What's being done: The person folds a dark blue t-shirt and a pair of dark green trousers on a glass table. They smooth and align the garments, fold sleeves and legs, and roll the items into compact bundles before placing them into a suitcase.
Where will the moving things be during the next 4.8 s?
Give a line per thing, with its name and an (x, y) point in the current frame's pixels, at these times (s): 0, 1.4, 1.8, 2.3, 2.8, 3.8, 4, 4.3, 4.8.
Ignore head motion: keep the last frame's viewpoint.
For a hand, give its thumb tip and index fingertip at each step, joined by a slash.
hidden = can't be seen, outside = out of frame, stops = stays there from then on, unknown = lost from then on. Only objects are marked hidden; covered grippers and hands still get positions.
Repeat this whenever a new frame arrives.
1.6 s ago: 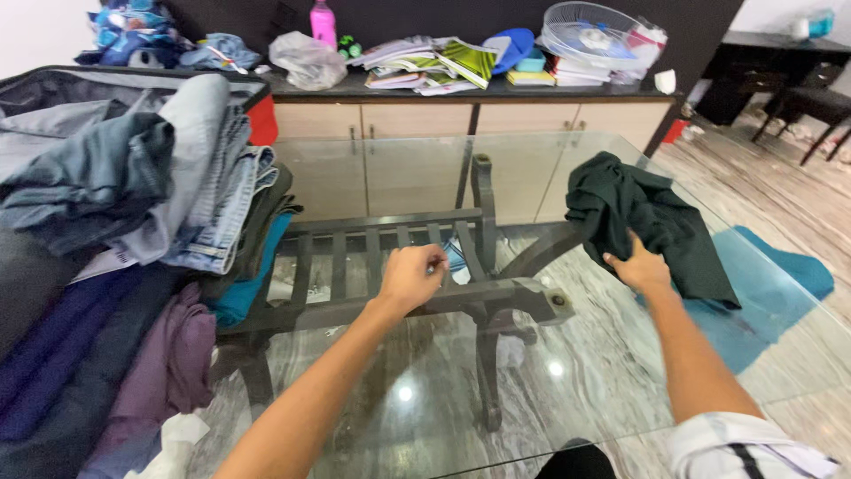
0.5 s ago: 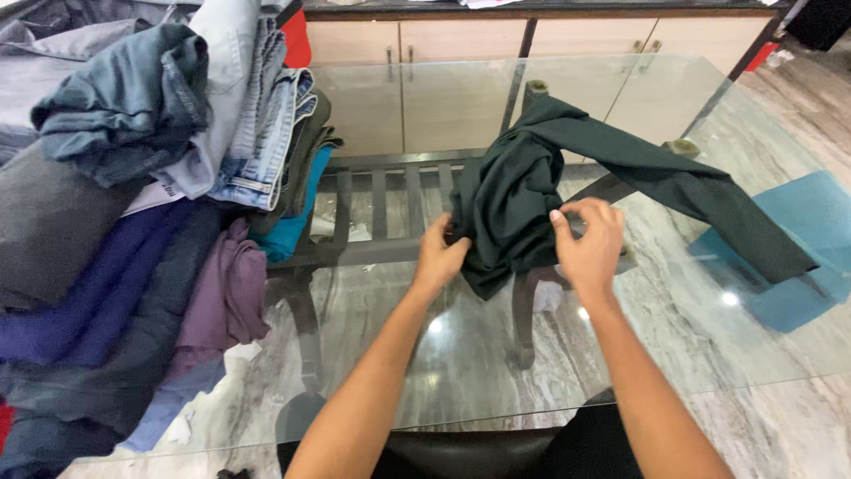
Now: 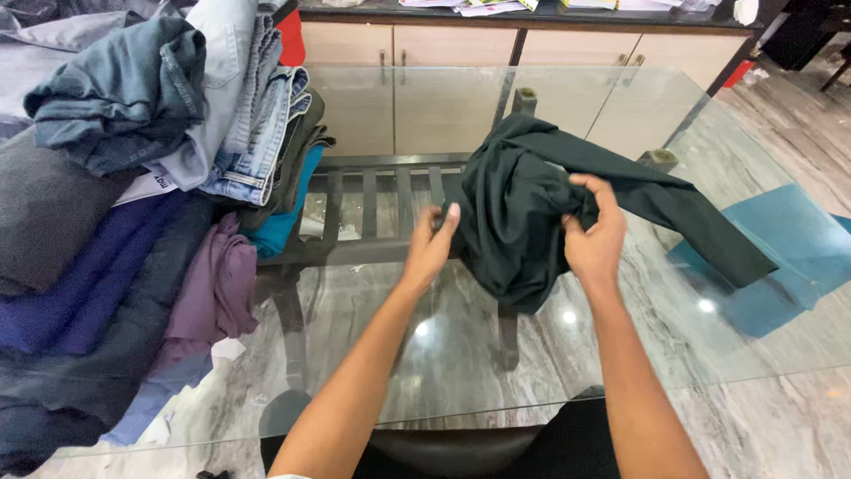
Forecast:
dark green trousers: (529, 200) (463, 269) (477, 276) (486, 285) (484, 269) (472, 265) (480, 281) (473, 259) (513, 255)
left hand: (460, 205)/(451, 206) (369, 231)/(382, 219) (327, 221)/(341, 202) (423, 271)/(358, 201) (399, 193)/(398, 183) (456, 257)/(462, 237) (446, 253)/(465, 255) (410, 201)/(433, 201) (376, 173)/(386, 177)
right hand: (562, 220)/(571, 186) (529, 224)/(524, 220) (590, 179)/(586, 201) (556, 189)/(569, 198) (567, 270)/(571, 245) (527, 240)/(521, 194) (496, 250)/(491, 178) (517, 215)/(504, 198) (644, 220)/(668, 187)

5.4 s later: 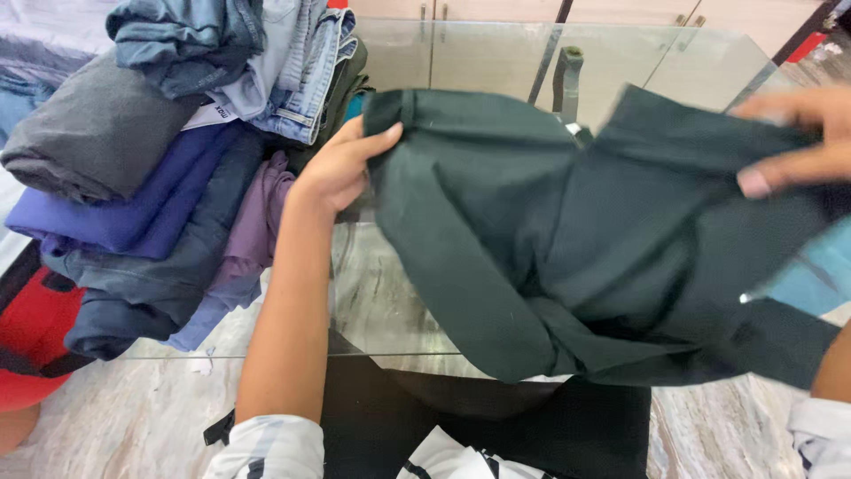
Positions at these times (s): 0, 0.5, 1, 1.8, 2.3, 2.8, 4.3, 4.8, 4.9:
dark green trousers: (558, 246) (539, 245) (520, 220) (534, 197) (510, 217) (473, 201) (507, 200) (522, 224) (522, 215)
left hand: (393, 135)/(407, 119) (454, 190)/(423, 175) (423, 178)/(378, 153) (451, 141)/(455, 138) (452, 187)/(447, 191) (397, 181)/(361, 161) (532, 145)/(511, 137) (522, 153)/(501, 141) unknown
right hand: (749, 191)/(731, 142) (574, 205)/(588, 185) (559, 167)/(570, 144) (538, 209)/(548, 220) (519, 179)/(510, 180) (625, 196)/(666, 172) (610, 254)/(653, 151) (645, 227)/(645, 177) (624, 229)/(634, 185)

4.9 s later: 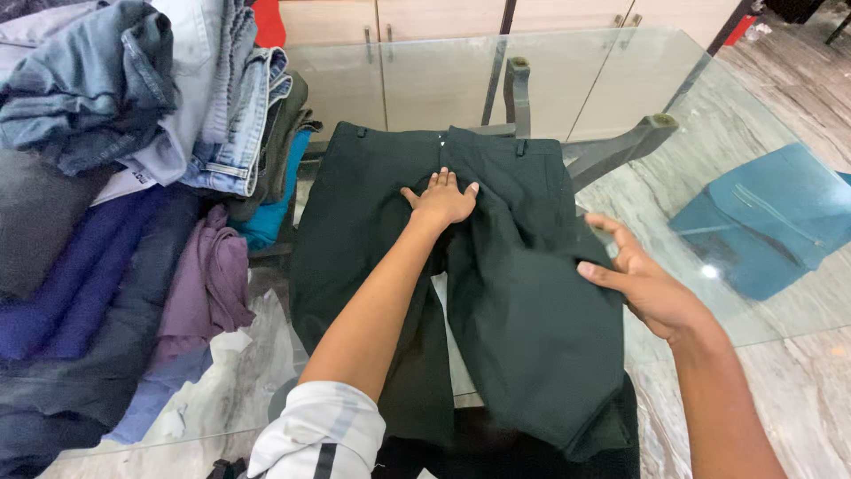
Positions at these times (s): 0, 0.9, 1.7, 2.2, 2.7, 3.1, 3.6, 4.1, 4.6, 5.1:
dark green trousers: (476, 259) (459, 252) (465, 201) (480, 151) (471, 148) (466, 156) (446, 187) (452, 211) (458, 218) (466, 226)
right hand: (578, 269)/(584, 218) (583, 259)/(578, 223) (491, 162)/(498, 134) (498, 121)/(505, 99) (486, 110)/(494, 88) (487, 114)/(495, 97) (467, 163)/(475, 156) (459, 207)/(454, 197) (450, 227)/(461, 187) (466, 248)/(468, 203)

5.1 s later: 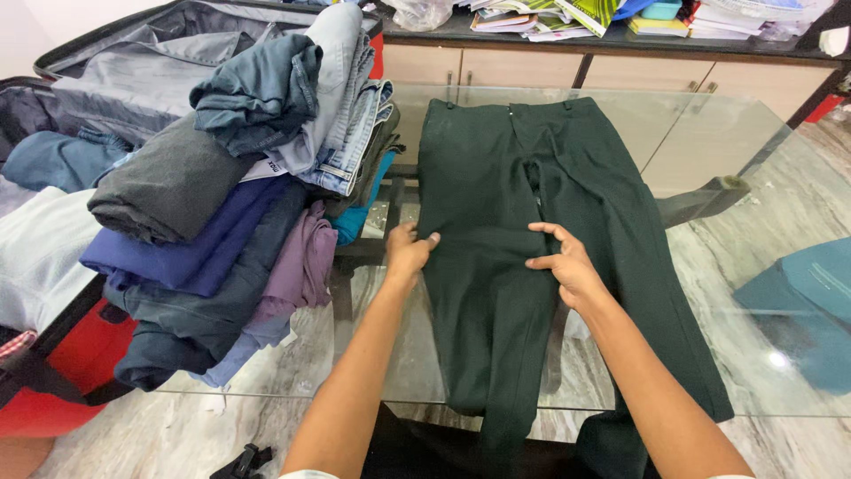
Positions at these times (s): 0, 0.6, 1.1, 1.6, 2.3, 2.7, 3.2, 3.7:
dark green trousers: (525, 242) (528, 270) (537, 280) (527, 295) (544, 265) (550, 261) (555, 272) (549, 270)
left hand: (438, 237)/(430, 226) (463, 312)/(435, 257) (464, 343)/(438, 272) (457, 392)/(453, 371) (546, 309)/(533, 279) (606, 289)/(568, 275) (583, 300)/(566, 310) (540, 222)/(521, 209)
right hand: (524, 260)/(529, 222) (522, 329)/(538, 266) (527, 376)/(532, 297) (523, 405)/(551, 322) (638, 320)/(691, 287) (665, 294)/(650, 287) (697, 313)/(726, 300) (630, 256)/(645, 225)

